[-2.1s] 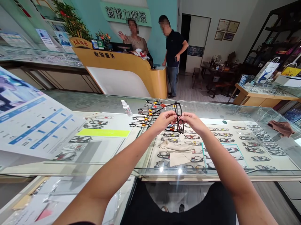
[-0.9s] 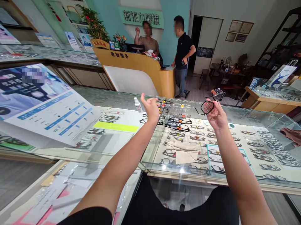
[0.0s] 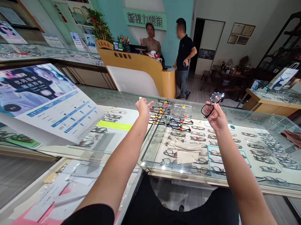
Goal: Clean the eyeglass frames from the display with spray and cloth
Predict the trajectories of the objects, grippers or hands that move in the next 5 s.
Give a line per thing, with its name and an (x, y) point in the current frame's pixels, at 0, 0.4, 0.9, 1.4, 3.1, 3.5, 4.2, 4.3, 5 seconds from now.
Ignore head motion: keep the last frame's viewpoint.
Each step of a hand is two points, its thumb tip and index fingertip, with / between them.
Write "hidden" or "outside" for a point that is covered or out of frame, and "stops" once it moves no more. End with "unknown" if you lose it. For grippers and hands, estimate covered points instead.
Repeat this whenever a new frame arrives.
black-framed eyeglasses: (212, 104) (211, 104) (204, 107) (197, 111) (196, 111) (196, 111) (196, 111) (196, 111) (201, 109)
small white spray bottle: (141, 102) (138, 95) (181, 113) (181, 112) (133, 102) (133, 105) (133, 104) (132, 104) (137, 109)
left hand: (146, 100)/(144, 100) (142, 92)/(136, 91) (178, 100)/(180, 107) (181, 103)/(183, 110) (139, 104)/(135, 101) (139, 106)/(135, 102) (139, 107)/(133, 103) (138, 105)/(131, 102) (179, 109)/(177, 114)
right hand: (212, 102)/(214, 104) (212, 103)/(213, 105) (204, 106)/(206, 110) (196, 109)/(199, 114) (197, 110)/(198, 113) (197, 109)/(198, 113) (197, 109)/(199, 113) (197, 109)/(199, 113) (201, 107)/(203, 111)

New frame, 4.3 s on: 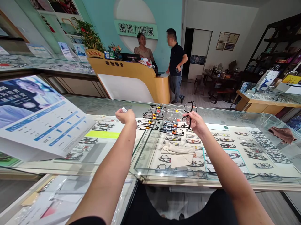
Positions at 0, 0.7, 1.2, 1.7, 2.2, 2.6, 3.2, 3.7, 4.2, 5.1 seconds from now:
black-framed eyeglasses: (188, 114) (192, 112) (193, 111) (193, 111) (192, 111) (192, 112) (192, 112) (191, 112) (191, 112) (186, 115)
beige cleaning cloth: (180, 154) (180, 154) (180, 154) (180, 154) (180, 154) (180, 154) (180, 154) (181, 156) (177, 135) (178, 132)
left hand: (130, 112)/(122, 109) (171, 113)/(169, 119) (184, 129)/(178, 136) (186, 134)/(177, 138) (190, 137)/(186, 142) (189, 143)/(185, 146) (192, 146)/(185, 148) (188, 148)/(186, 148) (186, 125)/(183, 124) (181, 117)/(180, 120)

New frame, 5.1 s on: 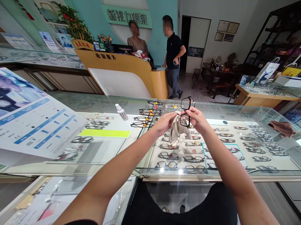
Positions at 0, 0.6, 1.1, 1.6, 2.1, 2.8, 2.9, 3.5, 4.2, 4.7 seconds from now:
beige cleaning cloth: (178, 129) (176, 128) (170, 124) (170, 126) (173, 128) (180, 133) (182, 137) (183, 133) (177, 130) (176, 130)
left hand: (180, 113)/(179, 116) (179, 114)/(175, 116) (179, 115)/(172, 118) (179, 113)/(171, 119) (179, 118)/(171, 118) (185, 125)/(181, 124) (187, 127)/(178, 124) (188, 130)/(185, 121) (183, 117)/(182, 115) (184, 118)/(181, 117)
right hand: (186, 110)/(189, 113) (185, 111)/(189, 113) (186, 111)/(191, 113) (182, 113)/(188, 114) (186, 110)/(191, 113) (180, 112)/(185, 115) stops

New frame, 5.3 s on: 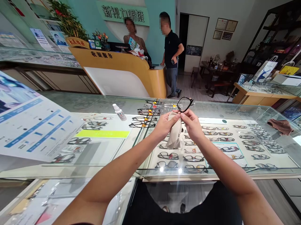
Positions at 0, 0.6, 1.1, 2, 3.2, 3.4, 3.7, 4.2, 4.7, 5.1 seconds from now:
black-framed eyeglasses: (181, 112) (184, 110) (182, 112) (184, 111) (179, 119) (181, 117) (178, 120) stops
beige cleaning cloth: (174, 131) (178, 128) (176, 132) (176, 130) (170, 124) stops
left hand: (183, 114)/(179, 116) (186, 122)/(186, 117) (181, 114)/(180, 117) (185, 118)/(179, 120) (171, 104)/(170, 114) (177, 112)/(176, 113) (180, 117)/(172, 115) (174, 109)/(172, 113) (180, 118)/(175, 114) (178, 115)/(175, 115)
right hand: (181, 113)/(182, 116) (184, 108)/(187, 114) (180, 113)/(181, 114) (183, 109)/(185, 116) (178, 118)/(183, 121) (179, 115)/(185, 119) (175, 119)/(181, 123) (177, 116)/(178, 121) (178, 116)/(179, 122) (177, 116)/(180, 122)

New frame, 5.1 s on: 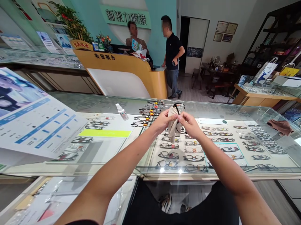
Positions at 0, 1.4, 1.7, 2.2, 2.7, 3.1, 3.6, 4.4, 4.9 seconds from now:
black-framed eyeglasses: (178, 117) (173, 127) (173, 127) (174, 125) (178, 121) (179, 121) (177, 121) (182, 115) (182, 115)
beige cleaning cloth: (172, 123) (169, 133) (168, 134) (167, 131) (172, 132) (170, 125) (168, 126) (174, 122) (174, 123)
left hand: (179, 115)/(176, 114) (174, 127)/(171, 123) (173, 127)/(170, 123) (174, 121)/(172, 121) (171, 111)/(173, 116) (175, 119)/(176, 115) (178, 116)/(173, 117) (174, 107)/(174, 110) (175, 108)/(175, 110)
right hand: (177, 115)/(181, 122) (173, 129)/(175, 134) (172, 129)/(173, 134) (173, 127)/(171, 132) (177, 119)/(175, 126) (179, 117)/(176, 124) (177, 119)/(173, 126) (184, 113)/(179, 118) (184, 112)/(180, 118)

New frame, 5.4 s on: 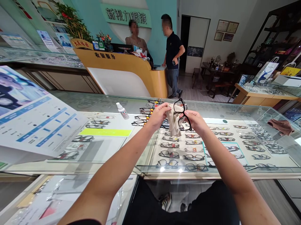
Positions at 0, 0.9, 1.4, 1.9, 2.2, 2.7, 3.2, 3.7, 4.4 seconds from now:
black-framed eyeglasses: (182, 114) (187, 113) (201, 107) (201, 107) (200, 108) stops
beige cleaning cloth: (174, 122) (176, 126) (182, 127) stops
left hand: (173, 108)/(170, 109) (180, 114)/(177, 116) (182, 118)/(178, 113) (179, 121)/(182, 120) (180, 123)/(181, 122) (177, 123)/(178, 124) (175, 123)/(175, 123) (175, 125)/(174, 123) (178, 126)/(175, 122)
right hand: (183, 111)/(180, 117) (189, 110)/(186, 117) (201, 101)/(201, 106) (200, 102)/(200, 108) (199, 102)/(200, 107) (198, 103)/(198, 108) (197, 102)/(199, 109) (195, 103)/(198, 108) (197, 102)/(199, 107)

